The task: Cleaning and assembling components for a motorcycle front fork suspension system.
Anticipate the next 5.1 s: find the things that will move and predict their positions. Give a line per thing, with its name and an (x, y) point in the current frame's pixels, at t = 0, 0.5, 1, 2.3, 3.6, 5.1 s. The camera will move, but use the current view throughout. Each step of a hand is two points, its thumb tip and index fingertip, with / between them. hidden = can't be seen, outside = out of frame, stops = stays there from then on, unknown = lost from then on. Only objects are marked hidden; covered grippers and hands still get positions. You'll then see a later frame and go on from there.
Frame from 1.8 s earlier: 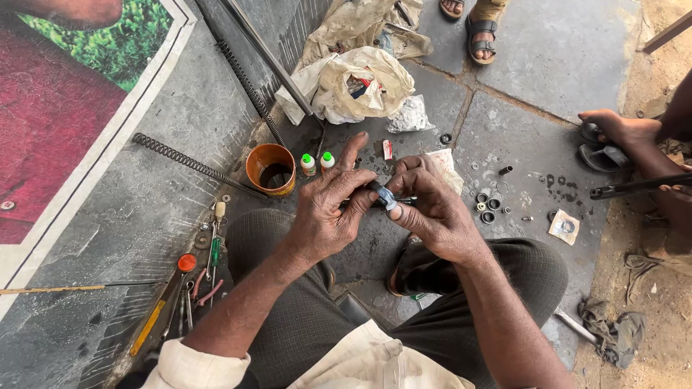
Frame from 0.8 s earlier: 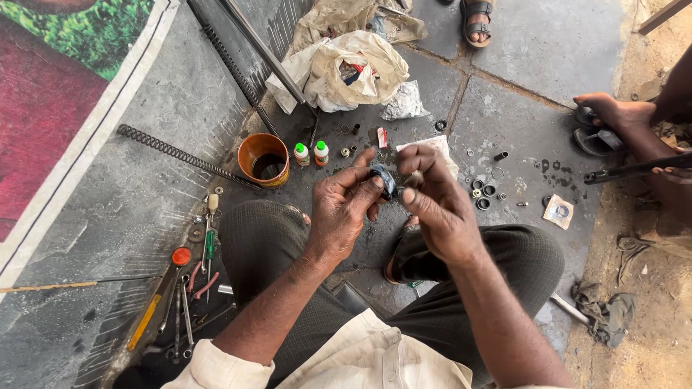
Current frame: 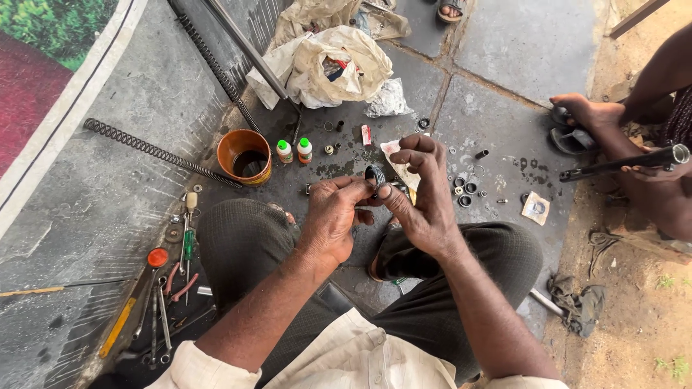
black rubber oil seal: (374, 178) (378, 176) (386, 176) (384, 174) (389, 175) (393, 177)
left hand: (370, 180)/(379, 185) (372, 181)/(377, 186) (386, 178)/(375, 155) (386, 170)/(384, 179) (387, 173)/(383, 181) (389, 175)/(390, 174)
right hand: (377, 192)/(394, 158) (377, 196)/(387, 182) (403, 181)/(387, 167) (393, 192)/(393, 184) (401, 188)/(397, 180) (393, 193)/(408, 164)

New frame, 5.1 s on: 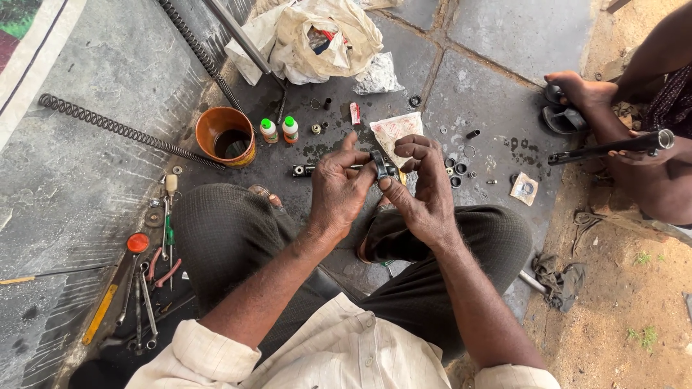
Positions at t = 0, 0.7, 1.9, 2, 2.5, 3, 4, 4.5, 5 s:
black rubber oil seal: (382, 166) (384, 176) (482, 140) (477, 141) (387, 203) (387, 209) (373, 209) stops
black fork outer tube: (308, 171) (308, 171) (308, 171) (367, 126) (390, 202) (381, 197) (353, 163) (346, 164) (347, 164)
left hand: (378, 163)/(378, 162) (376, 166)/(374, 157) (373, 189)/(372, 162) (364, 184)/(365, 161) (377, 211)/(378, 196) (374, 221)/(372, 202) (364, 219)/(360, 203) (355, 212)/(354, 198) (362, 217)/(359, 203)
right hand: (381, 184)/(398, 152) (403, 161)/(401, 149) (487, 143)/(492, 140) (482, 144)/(487, 138) (396, 202)/(397, 192) (392, 207)/(392, 201) (382, 207)/(382, 201) (379, 217)/(374, 206) (377, 219)/(371, 208)

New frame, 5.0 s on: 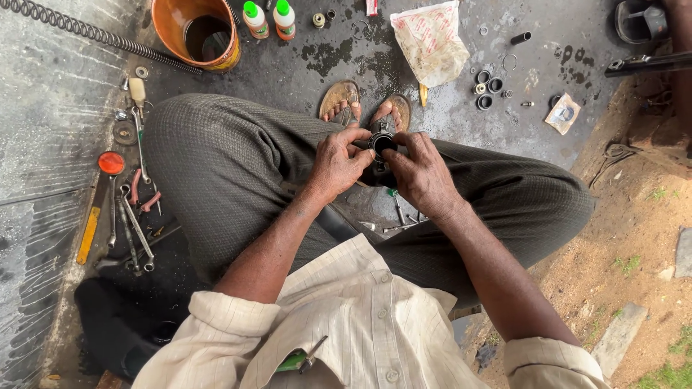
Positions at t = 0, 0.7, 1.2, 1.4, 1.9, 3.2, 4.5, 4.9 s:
black rubber oil seal: (385, 146) (384, 144) (388, 141) (389, 137) (391, 134) (391, 132) (404, 141) (392, 135)
black fork outer tube: (383, 155) (383, 153) (387, 149) (389, 145) (390, 142) (390, 137) (390, 117) (390, 136)
left hand: (372, 156)/(370, 137) (372, 155)/(370, 134) (377, 155)/(378, 123) (378, 152)/(379, 118) (380, 150)/(380, 120) (378, 147)/(382, 117) (381, 140)/(389, 129) (374, 134)/(372, 123)
right hand: (391, 164)/(385, 151) (406, 155)/(407, 135) (405, 159)/(411, 141) (406, 157)/(412, 142) (403, 167)/(403, 136) (404, 160)/(406, 135) (428, 140)/(413, 142) (396, 153)/(392, 134)

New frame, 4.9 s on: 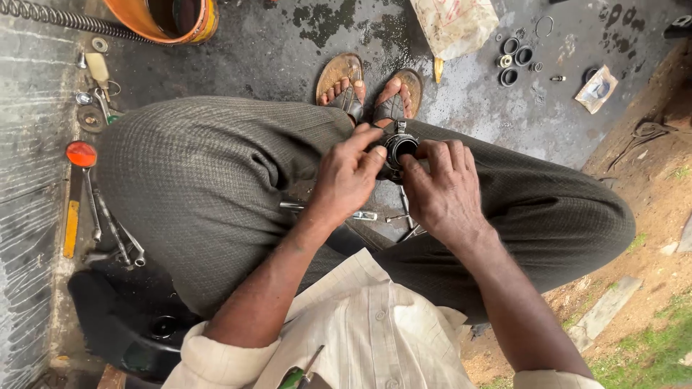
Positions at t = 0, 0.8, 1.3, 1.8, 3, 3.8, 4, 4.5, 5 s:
black rubber oil seal: (403, 151) (395, 153) (393, 149) (392, 151) (386, 158) (384, 165) (386, 162) stops
black fork outer tube: (400, 155) (393, 160) (392, 156) (390, 155) (385, 165) (382, 170) (383, 167) (379, 160) (379, 162)
left hand: (381, 148)/(379, 130) (384, 157)/(382, 135) (387, 163)/(381, 130) (385, 157)/(382, 130) (378, 159)/(380, 139) (383, 185)/(372, 139) (385, 184)/(374, 138) (383, 181)/(369, 132) (382, 185)/(360, 129)
right hand: (407, 175)/(403, 155) (404, 170)/(413, 140) (396, 163)/(399, 134) (401, 155)/(400, 136) (408, 160)/(409, 135) (395, 189)/(389, 169) (399, 186)/(389, 167) (402, 167)/(391, 154) (386, 193)/(402, 167)

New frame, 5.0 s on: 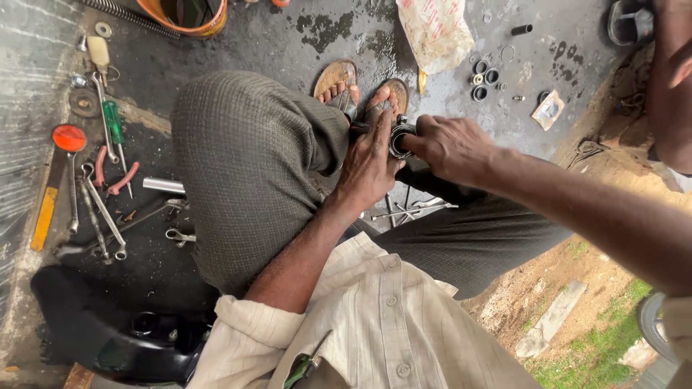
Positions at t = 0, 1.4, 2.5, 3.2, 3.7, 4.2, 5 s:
black rubber oil seal: (403, 142) hidden hidden (412, 137) (405, 135) (405, 135) (380, 144)
black fork outer tube: (400, 145) hidden hidden (404, 141) (398, 134) (398, 134) (375, 152)
green-handled screwdriver: (391, 196) (391, 196) (391, 196) (391, 196) hidden hidden (580, 254)
thin metal ring: hidden hidden hidden hidden (425, 97) (420, 120) (420, 96)
left hand: (402, 166)/(387, 111) (402, 137)/(402, 125) (392, 138)/(395, 121) (395, 126)/(393, 120) (422, 107)/(419, 100) (422, 120)/(418, 120) (409, 88)/(410, 103)
right hand: (405, 174)/(418, 152) (408, 153)/(416, 129) (402, 146)/(403, 116) (417, 163)/(439, 110) outside (411, 211)/(410, 212) (592, 248)/(585, 244)

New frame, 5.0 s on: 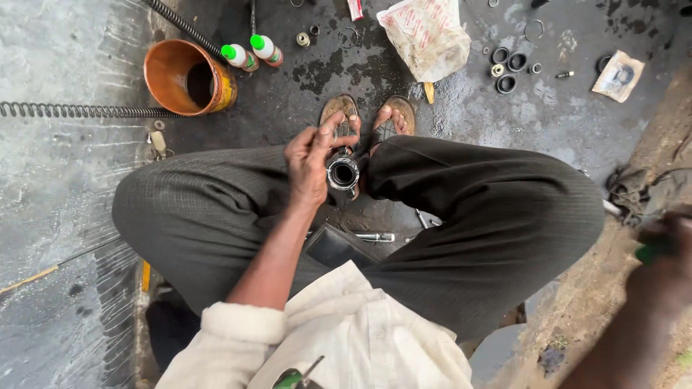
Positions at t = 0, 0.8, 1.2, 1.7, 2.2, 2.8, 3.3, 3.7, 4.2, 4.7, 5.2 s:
black rubber oil seal: (343, 173) (353, 158) (354, 161) (352, 158) (358, 159) (359, 157) (361, 158) (363, 158) (362, 157) (361, 166) (365, 163)
black fork outer tube: (344, 179) (356, 167) (357, 170) (355, 167) (360, 168) (361, 165) (362, 167) (364, 166) (364, 165) (362, 174) (366, 171)
green-handled screwdriver: (647, 252) (358, 190) (356, 194) (357, 190) (360, 190) (360, 189) (361, 189) (363, 188) (363, 188) (361, 206) (363, 201)
left hand: (324, 126)/(338, 135) (327, 115)/(348, 119) (334, 117)/(354, 118) (338, 114)/(353, 117) (340, 115)/(357, 117) (348, 114)/(356, 125) (350, 116)/(358, 128) (351, 116)/(359, 125) (353, 116)/(363, 121) (343, 126)/(361, 129) (354, 125)/(363, 127)
right hand: (673, 240)/(663, 236) (361, 220)/(364, 196) (357, 221)/(361, 202) (361, 224)/(366, 199) (358, 221)/(368, 198) (358, 224)/(368, 200) (360, 226)/(368, 199) (365, 225)/(372, 200) (366, 225)/(371, 200) (354, 226)/(358, 219) (356, 225)/(362, 214)

